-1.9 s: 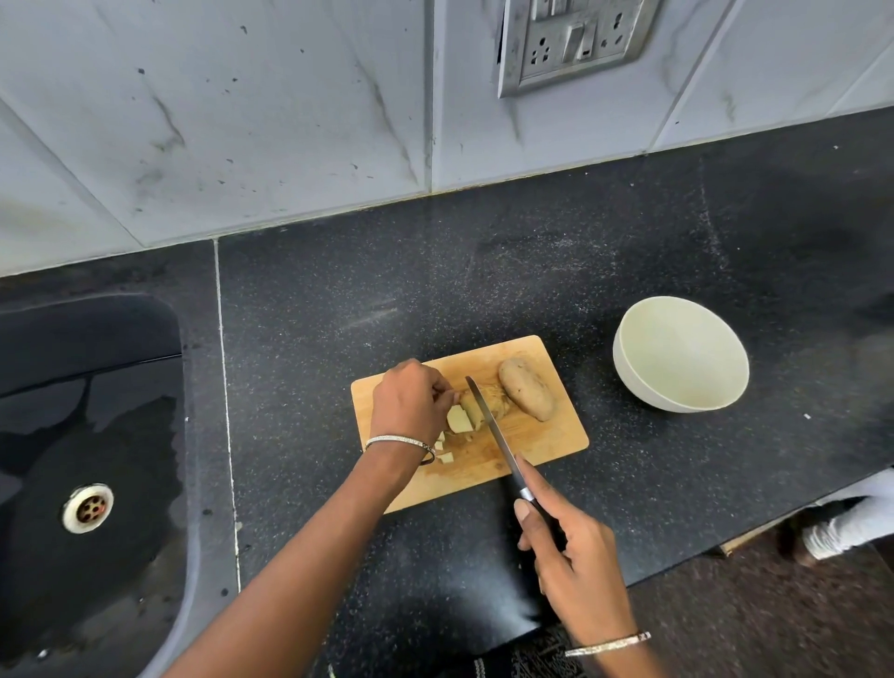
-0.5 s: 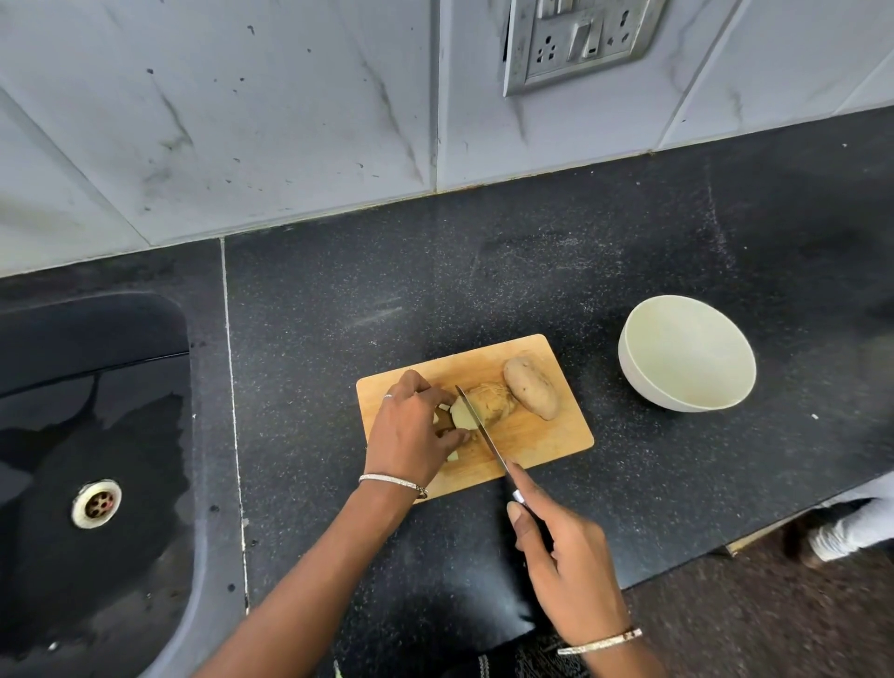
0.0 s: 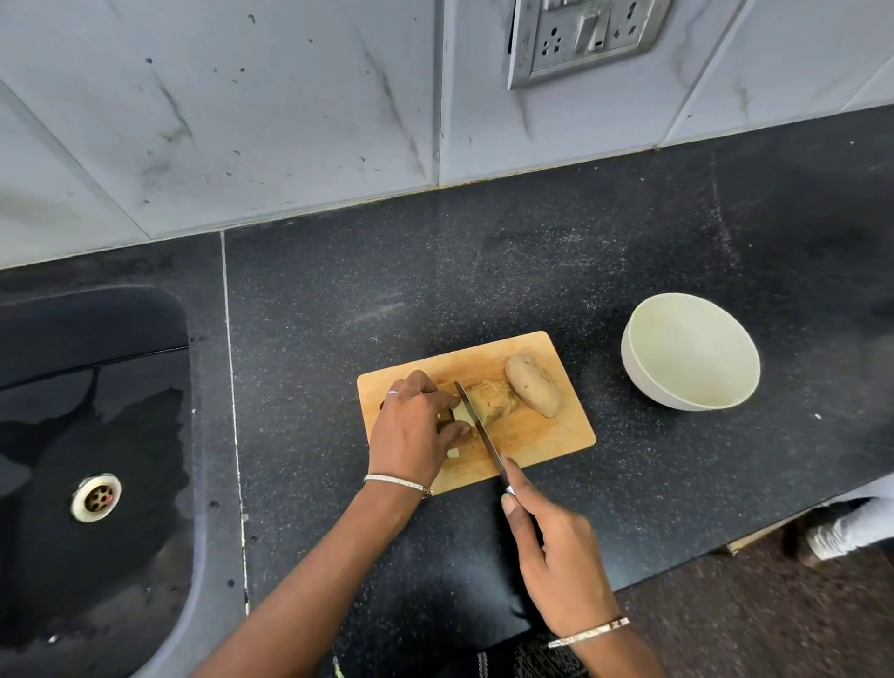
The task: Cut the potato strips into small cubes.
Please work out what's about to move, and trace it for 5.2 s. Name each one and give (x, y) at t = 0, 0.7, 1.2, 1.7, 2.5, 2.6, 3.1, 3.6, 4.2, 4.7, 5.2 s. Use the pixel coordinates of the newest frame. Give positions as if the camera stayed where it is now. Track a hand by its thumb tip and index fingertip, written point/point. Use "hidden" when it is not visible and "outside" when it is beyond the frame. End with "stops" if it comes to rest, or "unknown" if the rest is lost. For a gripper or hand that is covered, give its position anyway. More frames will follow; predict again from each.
kitchen knife with dark handle: (494, 456) (487, 446) (492, 455) (488, 455) (473, 444) (470, 445) (498, 445) (484, 462) (489, 438) (540, 430) (536, 437)
cut potato pieces: (464, 412) (463, 412) (462, 411) (462, 413) (463, 411) (461, 412) (461, 411) (448, 420) (449, 420) (449, 420) (480, 402)
left hand: (467, 422)/(456, 396) (466, 418)/(456, 394) (467, 419)/(454, 393) (459, 420)/(449, 393) (457, 424)/(450, 406) (455, 425)/(450, 405) (461, 424)/(451, 402) (419, 403)/(438, 385) (479, 419)/(457, 388) (428, 401)/(454, 389) (498, 413)/(481, 382)
right hand: (505, 502)/(498, 451) (503, 498)/(490, 440) (506, 504)/(492, 452) (497, 498)/(486, 454) (485, 500)/(474, 438) (486, 499)/(482, 434) (511, 486)/(500, 441) (498, 499)/(487, 456) (500, 468)/(491, 428) (549, 466)/(546, 426) (546, 477)/(541, 437)

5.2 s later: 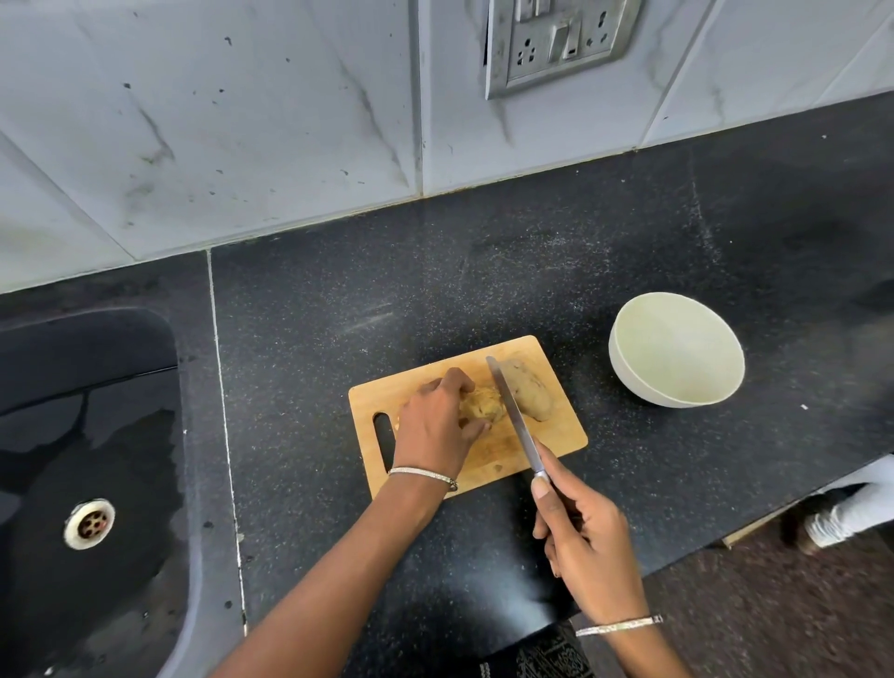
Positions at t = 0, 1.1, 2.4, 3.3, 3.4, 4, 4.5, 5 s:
kitchen knife with dark handle: (527, 442) (509, 447) (499, 454) (479, 451) (478, 450) (482, 460) (478, 456) (474, 446)
left hand: (490, 419)/(471, 389) (483, 415)/(465, 396) (464, 428)/(449, 398) (465, 424)/(452, 398) (463, 424)/(452, 398) (459, 427)/(444, 397) (456, 422)/(448, 405) (454, 423)/(451, 405)
right hand: (538, 482)/(531, 441) (527, 484)/(515, 450) (512, 492)/(501, 453) (489, 486)/(479, 441) (489, 482)/(479, 440) (494, 501)/(482, 455) (489, 497)/(478, 450) (484, 485)/(472, 445)

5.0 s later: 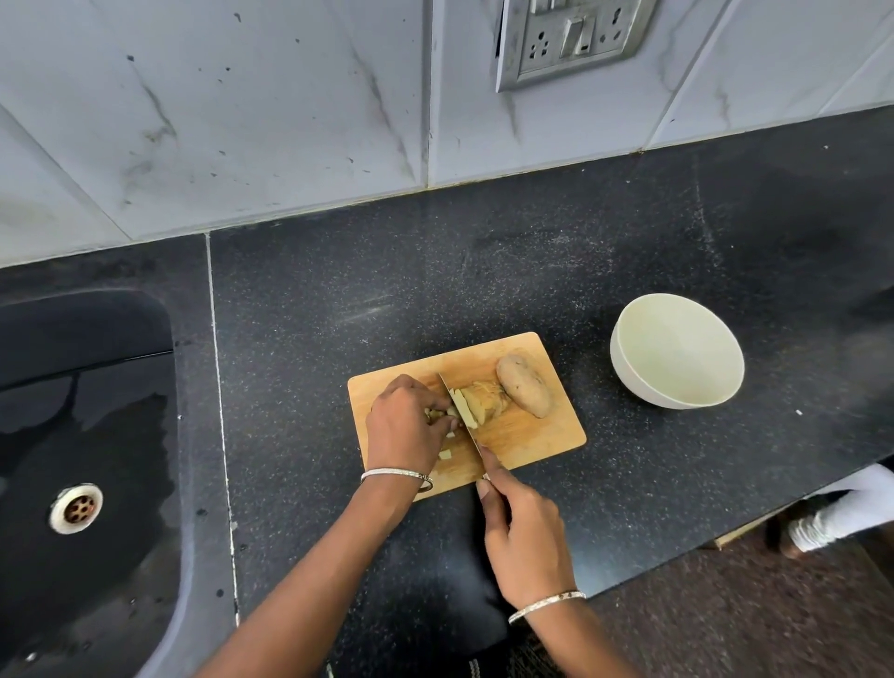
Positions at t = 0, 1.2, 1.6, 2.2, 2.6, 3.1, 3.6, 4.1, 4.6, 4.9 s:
kitchen knife with dark handle: (474, 440) (488, 452) (541, 429) (515, 442) (517, 438) (545, 411) (508, 439) (505, 447) (509, 444) (510, 442)
left hand: (454, 417)/(451, 399) (427, 394)/(440, 382) (488, 406)/(472, 377) (490, 407)/(471, 391) (490, 407)/(469, 396) (481, 413)/(459, 392) (476, 409)/(457, 390) (476, 411)/(459, 390) (476, 417)/(461, 389) (486, 419)/(464, 372)
right hand: (482, 480)/(472, 439) (500, 492)/(489, 451) (549, 478)/(543, 437) (529, 486)/(520, 447) (533, 481)/(522, 447) (555, 464)/(554, 421) (522, 487)/(517, 444) (518, 487)/(509, 445) (519, 482)/(507, 446) (523, 482)/(518, 439)

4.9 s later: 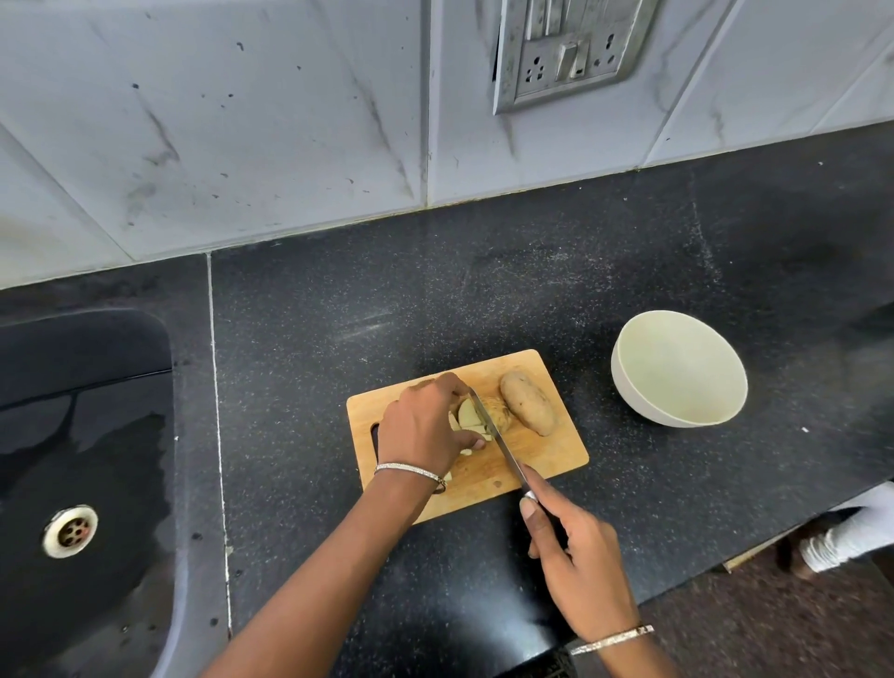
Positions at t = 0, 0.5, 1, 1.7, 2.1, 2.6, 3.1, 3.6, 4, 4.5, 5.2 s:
kitchen knife with dark handle: (511, 463) (511, 464) (506, 464) (502, 462) (499, 459) (490, 444) (504, 483) (500, 471) (495, 463) (484, 452) (514, 485)
left hand: (486, 439)/(464, 391) (482, 429)/(465, 396) (478, 428)/(459, 395) (477, 429)/(461, 397) (476, 428)/(459, 400) (474, 430)/(461, 402) (474, 428)/(459, 402) (474, 434)/(457, 400) (467, 427)/(454, 406) stops
right hand: (526, 504)/(519, 460) (525, 505)/(520, 465) (521, 505)/(510, 469) (516, 498)/(504, 456) (517, 495)/(508, 453) (502, 487)/(493, 454) (526, 539)/(512, 491) (518, 520)/(498, 471) (512, 505)/(492, 463) (499, 498)/(488, 461) (530, 540)/(506, 492)

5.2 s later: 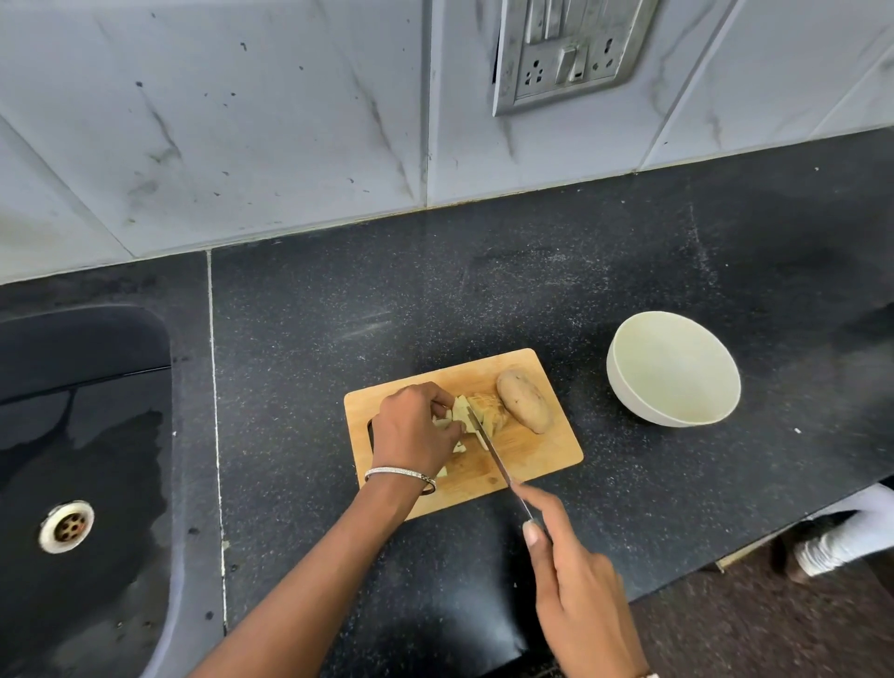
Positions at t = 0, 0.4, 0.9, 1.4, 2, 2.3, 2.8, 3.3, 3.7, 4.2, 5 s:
kitchen knife with dark handle: (508, 481) (510, 469) (489, 476) (491, 467) (557, 446) (536, 454) (520, 456) (512, 462) (513, 467) (520, 462) (513, 469)
left hand: (461, 420)/(454, 401) (447, 404)/(448, 386) (451, 399)/(455, 392) (434, 395)/(452, 382) (508, 423)/(481, 396) (493, 422)/(478, 403) (488, 425)/(471, 409) (484, 425)/(467, 409) (476, 427)/(464, 415) (484, 428)/(470, 414) (483, 428)/(480, 398)
right hand: (524, 536)/(500, 488) (533, 509)/(515, 458) (490, 523)/(474, 479) (496, 501)/(480, 462) (568, 493)/(556, 446) (550, 498)/(536, 456) (537, 493)/(521, 455) (528, 492)/(512, 455) stops

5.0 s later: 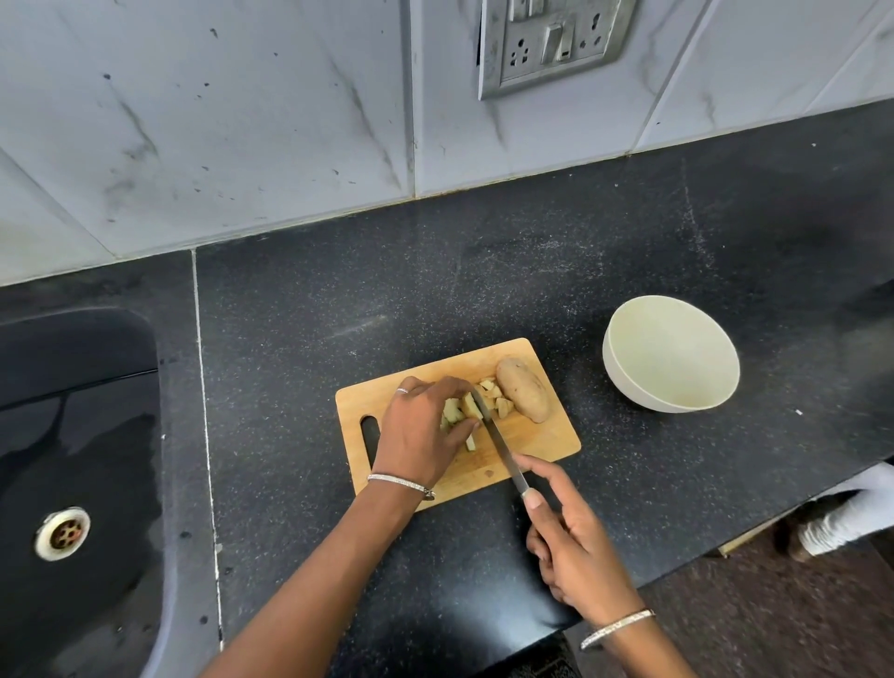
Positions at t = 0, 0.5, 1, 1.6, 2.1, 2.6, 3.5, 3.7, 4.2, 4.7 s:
kitchen knife with dark handle: (508, 461) (513, 469) (515, 472) (529, 489) (529, 481) (519, 463) (513, 455) (517, 446) (515, 438) (505, 446)
left hand: (478, 421)/(473, 390) (479, 414)/(479, 388) (484, 418)/(474, 393) (486, 421)/(475, 397) (486, 415)/(478, 388) (480, 425)/(471, 401) (478, 422)/(466, 387) (480, 421)/(463, 382) (491, 418)/(483, 387) (474, 416)/(460, 405)
right hand: (527, 486)/(511, 453) (529, 493)/(514, 459) (530, 496)/(517, 462) (551, 513)/(534, 475) (546, 505)/(532, 466) (536, 490)/(524, 454) (526, 482)/(512, 446) (531, 471)/(518, 438) (529, 462)/(516, 429) (520, 472)/(508, 436)

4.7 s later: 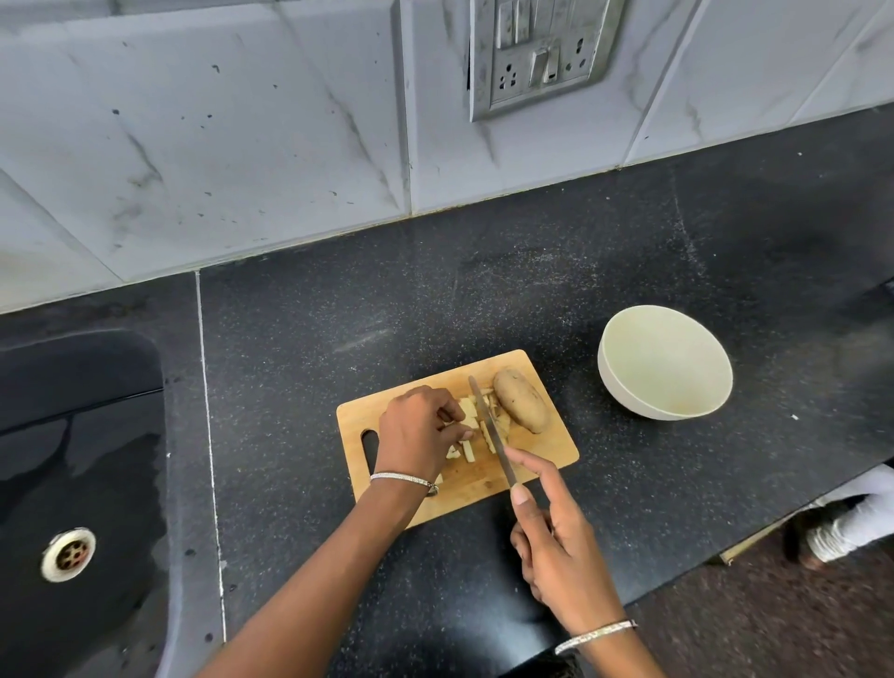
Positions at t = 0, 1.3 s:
left hand: (473, 428)/(458, 417) (475, 426)/(463, 396)

